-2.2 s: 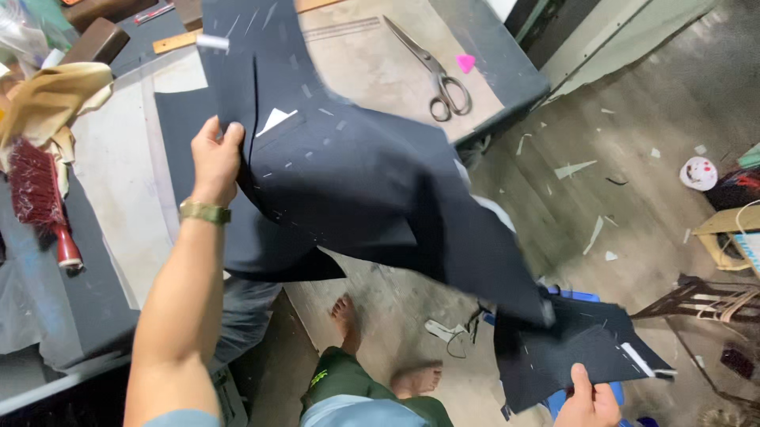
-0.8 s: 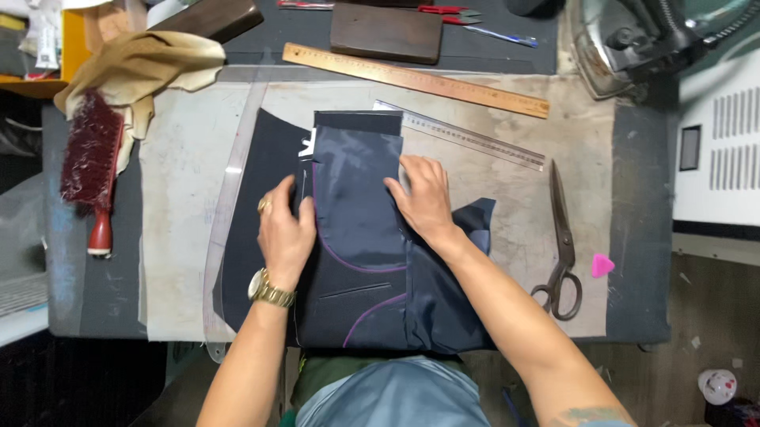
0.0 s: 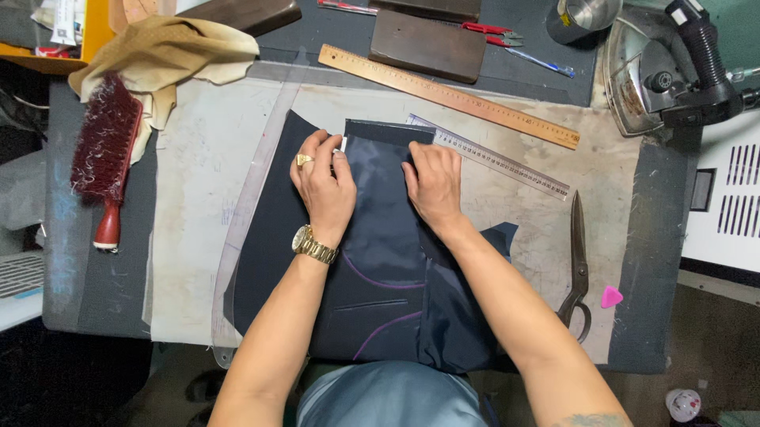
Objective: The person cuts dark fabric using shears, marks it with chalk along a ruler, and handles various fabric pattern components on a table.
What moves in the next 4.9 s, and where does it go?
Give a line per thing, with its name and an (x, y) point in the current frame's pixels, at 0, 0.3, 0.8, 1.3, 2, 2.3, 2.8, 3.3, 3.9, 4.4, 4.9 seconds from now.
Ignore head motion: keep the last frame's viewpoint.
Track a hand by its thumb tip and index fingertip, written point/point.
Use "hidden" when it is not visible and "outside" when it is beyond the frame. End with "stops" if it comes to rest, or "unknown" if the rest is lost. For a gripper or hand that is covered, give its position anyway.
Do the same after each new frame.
dark jacket front panel with purple-piped lining: (386, 261) (383, 260) (384, 272) (386, 265) (385, 245) (386, 249) (386, 245) (386, 240) (388, 242) (390, 242) (386, 237)
left hand: (339, 154)/(340, 139) (325, 156)/(328, 144) (331, 159)/(323, 149) (338, 191)/(327, 192) (333, 157)/(327, 139) (335, 166)/(338, 153) stops
right hand: (406, 160)/(411, 145) (393, 178)/(391, 171) (378, 217)/(375, 216) (390, 167)/(397, 143) (401, 169)/(407, 170) (416, 208)/(415, 224) (418, 199)/(422, 213) (416, 199)/(422, 210) stops

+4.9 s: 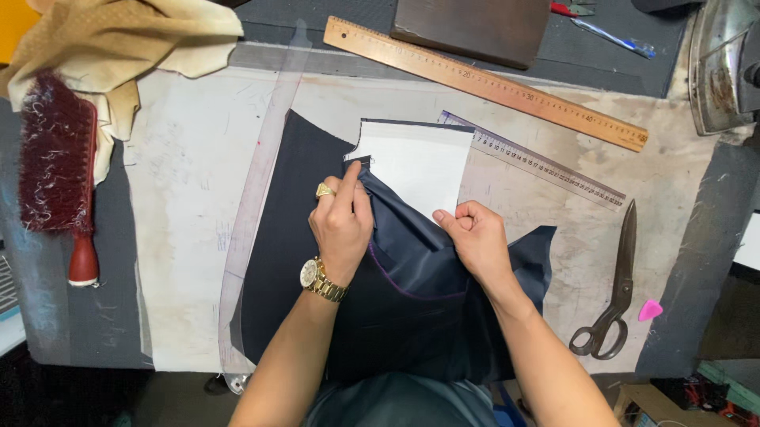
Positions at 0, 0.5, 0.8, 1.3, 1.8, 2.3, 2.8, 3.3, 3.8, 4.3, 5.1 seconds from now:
dark jacket front panel with white pocket square: hidden hidden hidden hidden (372, 153) (372, 153) (372, 153) (372, 153) (372, 153) (372, 153) (409, 236)
dark jacket front panel with purple-piped lining: (413, 267) (414, 268) (414, 269) (421, 273) (471, 368) outside outside outside outside outside hidden
left hand: (353, 184)/(358, 166) (353, 182)/(359, 164) (357, 182)/(364, 164) (363, 182)/(365, 163) (433, 340)/(437, 335) outside outside outside outside outside (385, 275)/(359, 244)
right hand: (441, 214)/(454, 224) (442, 214)/(455, 223) (440, 214)/(451, 222) (438, 216)/(448, 221) (472, 398)/(468, 397) outside outside outside outside outside (514, 357)/(518, 351)

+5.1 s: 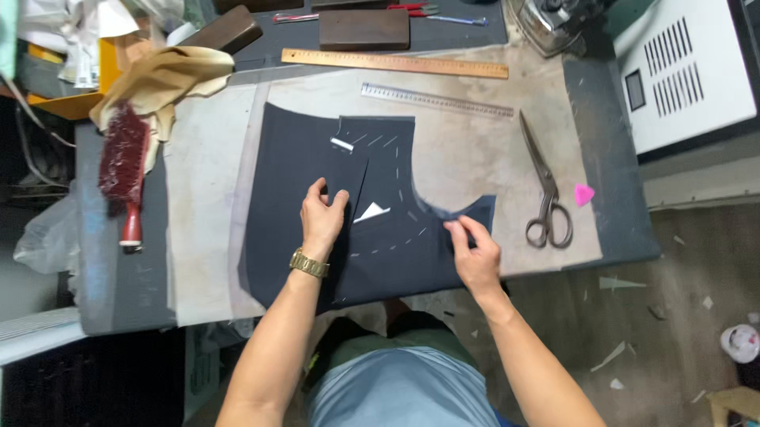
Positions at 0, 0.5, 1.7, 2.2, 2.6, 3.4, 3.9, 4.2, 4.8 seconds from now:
dark jacket front panel with white pocket square: (386, 219) (391, 244) (467, 238) stops
plain dark fabric back panel: (279, 202) (295, 188) (195, 222) (375, 229) (388, 234) (392, 231) (404, 229) stops
left hand: (344, 195)/(323, 183) (296, 181)/(294, 175) (144, 109)/(158, 134) (337, 189)/(330, 186) (360, 155)/(357, 154) (380, 156)/(374, 144) (375, 152)/(370, 144) (376, 147)/(376, 138) (378, 147)/(380, 137)
right hand: (452, 224)/(454, 219) (398, 172)/(403, 156) (319, 205)/(331, 167) (409, 194)/(408, 197) (425, 204)/(423, 210) (447, 182)/(444, 181) (452, 180)/(451, 179) stops

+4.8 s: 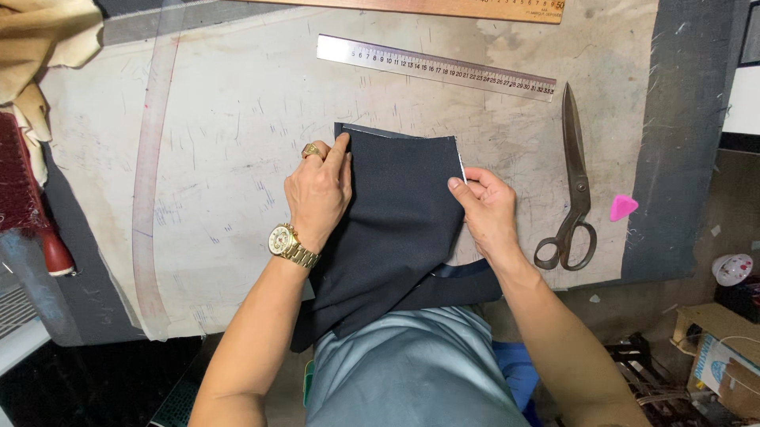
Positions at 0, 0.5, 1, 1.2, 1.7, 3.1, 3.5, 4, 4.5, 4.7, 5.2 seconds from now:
plain dark fabric back panel: (389, 228) (391, 227) (393, 228) (395, 228) (398, 228) (382, 234) (380, 236) (379, 237) (378, 235) stops
left hand: (345, 155)/(348, 137) (348, 155)/(348, 135) (349, 153)/(348, 133) (349, 154)/(349, 133) (348, 153)/(348, 132) (372, 133)/(367, 137) (373, 133)/(366, 137) (374, 133)/(366, 138) (392, 147)/(387, 148) (406, 144)/(389, 147) (413, 144)/(405, 151)
right hand: (452, 181)/(456, 173) (455, 179)/(460, 173) (455, 174)/(461, 168) (457, 174)/(463, 168) (458, 174)/(465, 168) (443, 208)/(453, 194) (442, 210)/(453, 196) (438, 210)/(449, 196) (442, 213)/(455, 199) (438, 220)/(444, 209) (429, 223)/(434, 211)

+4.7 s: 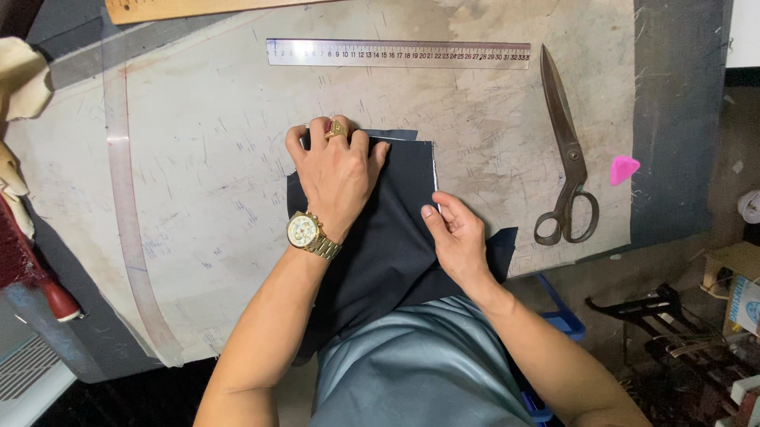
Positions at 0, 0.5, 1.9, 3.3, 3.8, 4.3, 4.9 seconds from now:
dark jacket front panel with white pocket square: (435, 285) (435, 285) (359, 306) outside outside outside hidden
plain dark fabric back panel: (374, 235) (370, 235) (163, 213) hidden (218, 205) (218, 205) (225, 192)
left hand: (377, 143)/(359, 149) (385, 141)/(377, 150) outside outside (507, 416)/(516, 408) (281, 380)/(285, 369) (242, 300)/(200, 290)
right hand: (429, 212)/(434, 198) (420, 217)/(424, 203) (338, 202)/(344, 172) outside outside (463, 363)/(462, 350) (258, 261)/(281, 244)

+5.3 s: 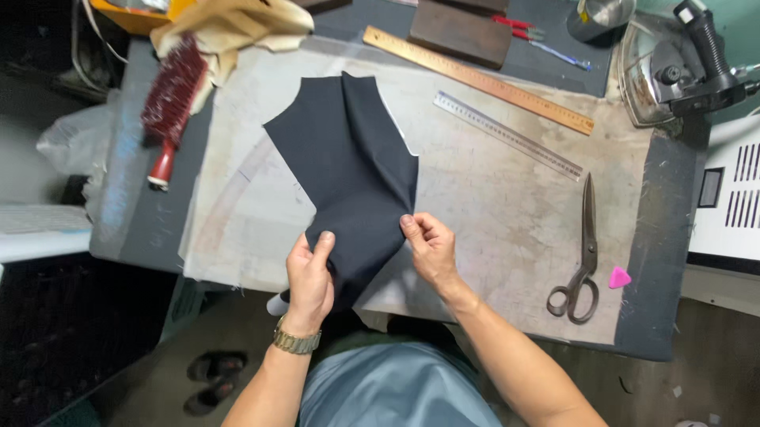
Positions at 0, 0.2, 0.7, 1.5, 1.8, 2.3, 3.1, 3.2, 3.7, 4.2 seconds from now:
plain dark fabric back panel: (354, 184) (350, 192) (354, 222) (349, 205) stops
clear curved ruler: (243, 178) (243, 178) (243, 178) (243, 178) (243, 178) (245, 138) (395, 192) stops
pink triangular tailor's chalk: (619, 278) (619, 278) (619, 278) (619, 278) (619, 278) (616, 280) (611, 235) (542, 229) (447, 230) (431, 248)
left hand: (327, 233)/(326, 231) (333, 244)/(334, 242) (325, 289)/(326, 279) (346, 164)/(344, 142) (337, 201)/(338, 184) (222, 194)/(220, 186) (395, 207)/(387, 186) (401, 200)/(394, 169) (405, 191)/(396, 157) (404, 190)/(397, 158)
right hand: (406, 217)/(401, 224) (407, 255)/(406, 262) (414, 281)/(422, 297) (400, 273)/(402, 264) (457, 266)/(457, 264) (607, 280)/(616, 271) (592, 230)/(589, 230) (532, 227)/(531, 224) (439, 230)/(438, 223) (422, 249)/(424, 244)

